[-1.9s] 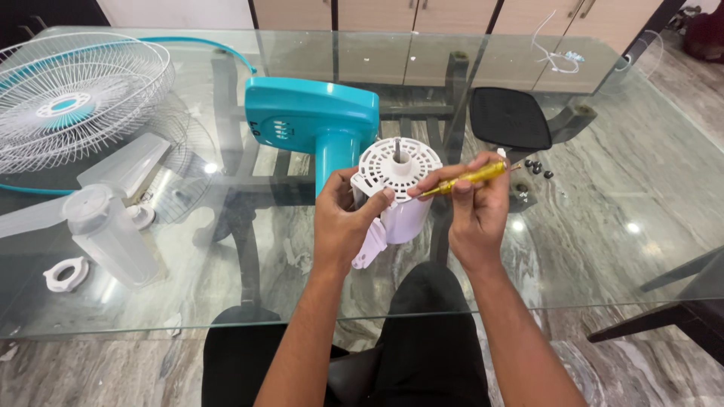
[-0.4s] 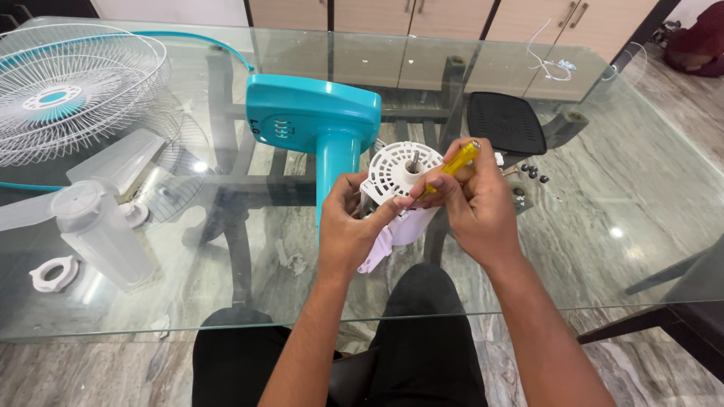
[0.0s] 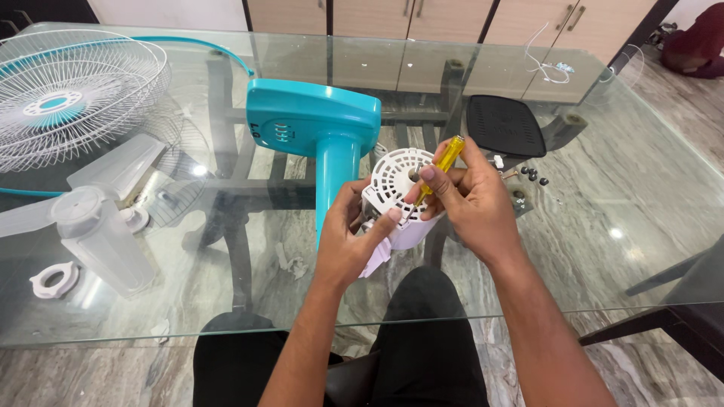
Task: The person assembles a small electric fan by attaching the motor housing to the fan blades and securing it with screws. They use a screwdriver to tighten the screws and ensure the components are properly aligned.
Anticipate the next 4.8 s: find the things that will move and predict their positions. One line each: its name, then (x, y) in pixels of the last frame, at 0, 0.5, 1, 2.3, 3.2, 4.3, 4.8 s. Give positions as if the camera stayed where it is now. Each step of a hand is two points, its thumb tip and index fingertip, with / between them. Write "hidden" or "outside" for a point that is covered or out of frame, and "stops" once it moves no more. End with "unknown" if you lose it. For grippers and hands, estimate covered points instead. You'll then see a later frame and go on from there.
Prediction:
yellow screwdriver: (439, 170) (435, 169) (435, 175) (502, 169) (486, 183) (495, 171) (503, 166)
teal fan base with stand: (319, 129) (319, 129) (319, 129) (319, 129) (288, 153) stops
left hand: (398, 213)/(379, 183) (401, 219)/(382, 182) (399, 215)/(381, 179) (424, 208)/(366, 156) (428, 212)/(367, 166) (426, 217)/(374, 174) (429, 213)/(372, 168)
right hand: (427, 167)/(432, 162) (421, 164)/(429, 162) (437, 156)/(431, 168) (500, 173)/(489, 140) (478, 190)/(466, 192) (479, 178)/(507, 160) (485, 176)/(507, 161)

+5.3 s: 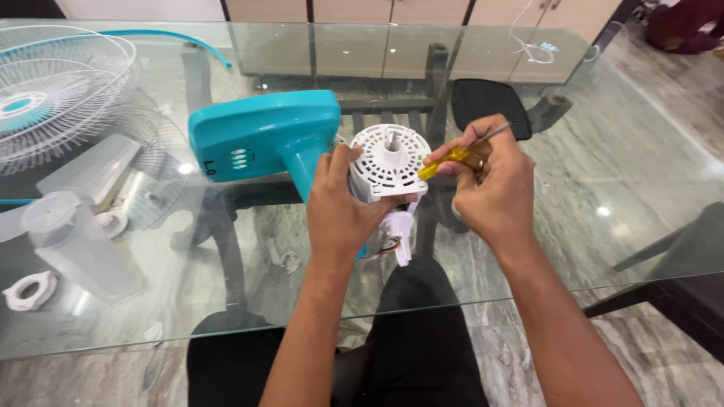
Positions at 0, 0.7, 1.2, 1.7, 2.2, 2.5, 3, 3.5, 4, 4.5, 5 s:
yellow screwdriver: (460, 153) (468, 145) (474, 141) (443, 198) (431, 204) stops
left hand: (414, 196)/(358, 154) (412, 197)/(356, 153) (392, 192)/(359, 141) (364, 203)/(331, 177) (382, 241)/(351, 208) (369, 239)/(353, 209) (365, 246)/(355, 211) (363, 246)/(349, 216) (368, 240)/(352, 215) (384, 235)/(351, 216) (394, 237)/(351, 217)
right hand: (463, 161)/(470, 141) (465, 153)/(467, 135) (458, 149)/(485, 129) (436, 200)/(432, 176) (412, 213)/(418, 165) (395, 222)/(419, 164) (395, 228)/(416, 165) (396, 234)/(409, 171) stops

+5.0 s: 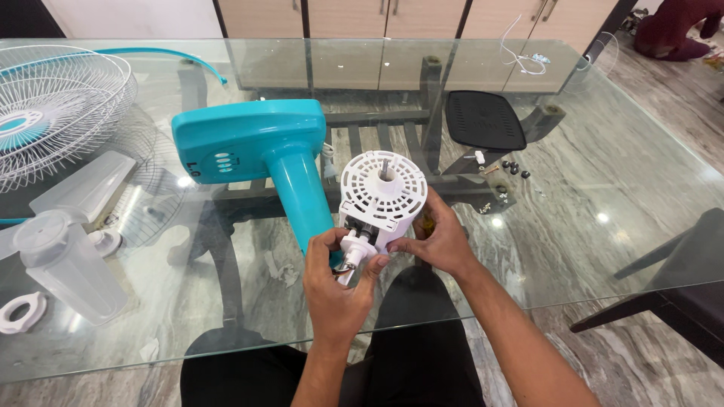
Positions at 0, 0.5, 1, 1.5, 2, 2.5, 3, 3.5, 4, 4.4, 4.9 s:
white fan motor housing: (380, 202) (384, 204) (391, 227) (391, 228) (389, 225) (378, 217) (327, 194) (308, 185) stops
yellow screwdriver: (427, 224) (430, 224) (447, 227) (463, 231) (442, 223) (436, 220) (383, 232) hidden hidden hidden hidden
teal fan base with stand: (261, 153) (261, 153) (261, 153) (265, 149) (259, 139) (259, 139) (248, 119) (238, 107) stops
left hand: (389, 256)/(347, 236) (389, 257)/(350, 241) (398, 279)/(366, 262) (378, 281)/(367, 253) (364, 273)/(335, 213) (370, 264)/(332, 199) (309, 229)/(281, 175) (297, 221)/(273, 189) (300, 231)/(273, 195) (300, 239)/(268, 191) (294, 242)/(268, 192)
right hand: (388, 248)/(403, 183) (390, 250)/(403, 187) (396, 234)/(411, 192) (438, 225)/(434, 206) (441, 219)/(437, 191) (405, 208)/(418, 199) (344, 184)/(360, 190) (333, 171)/(340, 173) (339, 175)/(332, 190) stops

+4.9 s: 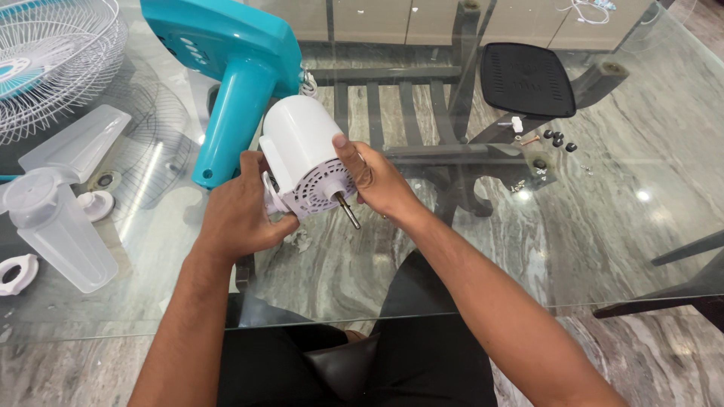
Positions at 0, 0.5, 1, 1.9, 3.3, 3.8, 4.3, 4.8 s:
white fan motor housing: (307, 154) (307, 150) (315, 151) (340, 173) (352, 188) (339, 185) (340, 185) (334, 166)
yellow screwdriver: hidden hidden hidden outside outside outside outside (387, 55)
left hand: (294, 216)/(264, 159) (313, 208)/(259, 155) (316, 204)/(268, 151) (348, 178)/(337, 140) (357, 175)/(344, 163) (348, 155)/(346, 155) (355, 154)/(347, 151) (345, 151)/(340, 148)
right hand: (343, 141)/(336, 165) (350, 137)/(353, 143) (340, 204)/(344, 187) (339, 138)/(338, 129) (376, 185)/(379, 150) (365, 185)/(367, 156) (368, 186)/(371, 156) (417, 175)/(424, 169)

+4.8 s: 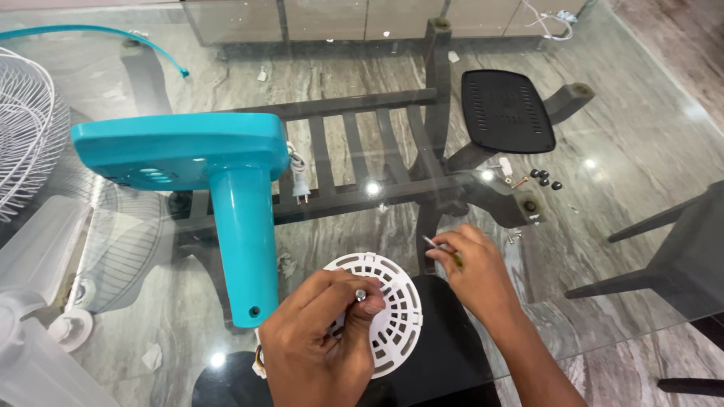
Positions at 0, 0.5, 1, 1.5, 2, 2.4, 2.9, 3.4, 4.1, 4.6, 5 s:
white fan motor housing: (368, 313) (368, 305) (368, 302) (359, 287) (357, 264) (358, 260) (349, 262) (352, 280) (355, 287) stops
yellow screwdriver: (450, 254) (460, 271) (460, 271) (460, 271) (460, 271) (460, 271) (460, 271) (460, 271) (460, 271) hidden hidden
small metal screw: (515, 236) (517, 236) (515, 235) (441, 266) (380, 277) (379, 269) (379, 255) (384, 281) (382, 286) (377, 283) (377, 282)
left hand: (376, 291)/(370, 288) (375, 278)/(371, 280) (375, 274)/(368, 277) (363, 248)/(350, 256) (360, 229)/(354, 234) (358, 224)/(350, 231) (353, 230)/(351, 234) (369, 271)/(372, 261) (377, 280)/(374, 270) (374, 278)/(374, 269) (375, 272)/(375, 268)
right hand: (430, 252)/(435, 241) (528, 239)/(527, 226) (521, 236)/(521, 229) (447, 274)/(442, 262) (388, 277)/(379, 264) (392, 274)/(382, 261) (403, 257)/(387, 241) (405, 287)/(399, 272) (408, 290)/(396, 278) (402, 287)/(391, 272) (403, 285)/(390, 271)

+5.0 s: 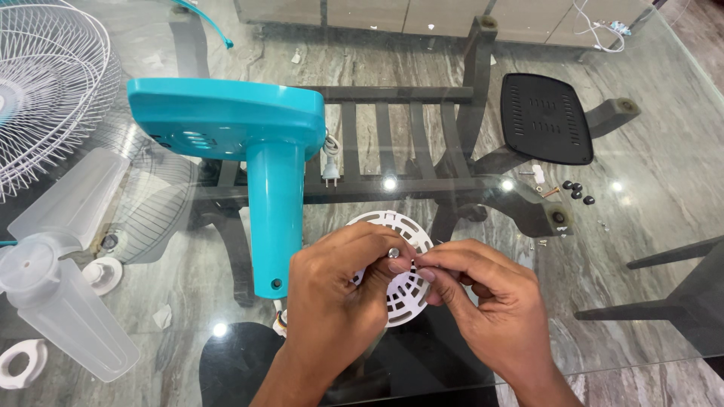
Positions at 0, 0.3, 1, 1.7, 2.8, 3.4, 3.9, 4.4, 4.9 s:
left hand: (407, 255)/(408, 251) (399, 248)/(403, 246) (399, 249)/(403, 246) (408, 254)/(413, 252) (408, 240)/(413, 242) (408, 236)/(412, 246) (409, 236)/(415, 248) (410, 234)/(413, 244) (405, 237)/(412, 248)
right hand: (428, 274)/(418, 257) (428, 273)/(417, 254) (425, 263)/(418, 243) (425, 265)/(421, 243) (413, 289)/(409, 274) (418, 295)/(408, 273) (423, 285)/(415, 265) (415, 297)/(413, 275) (412, 299)/(415, 281)

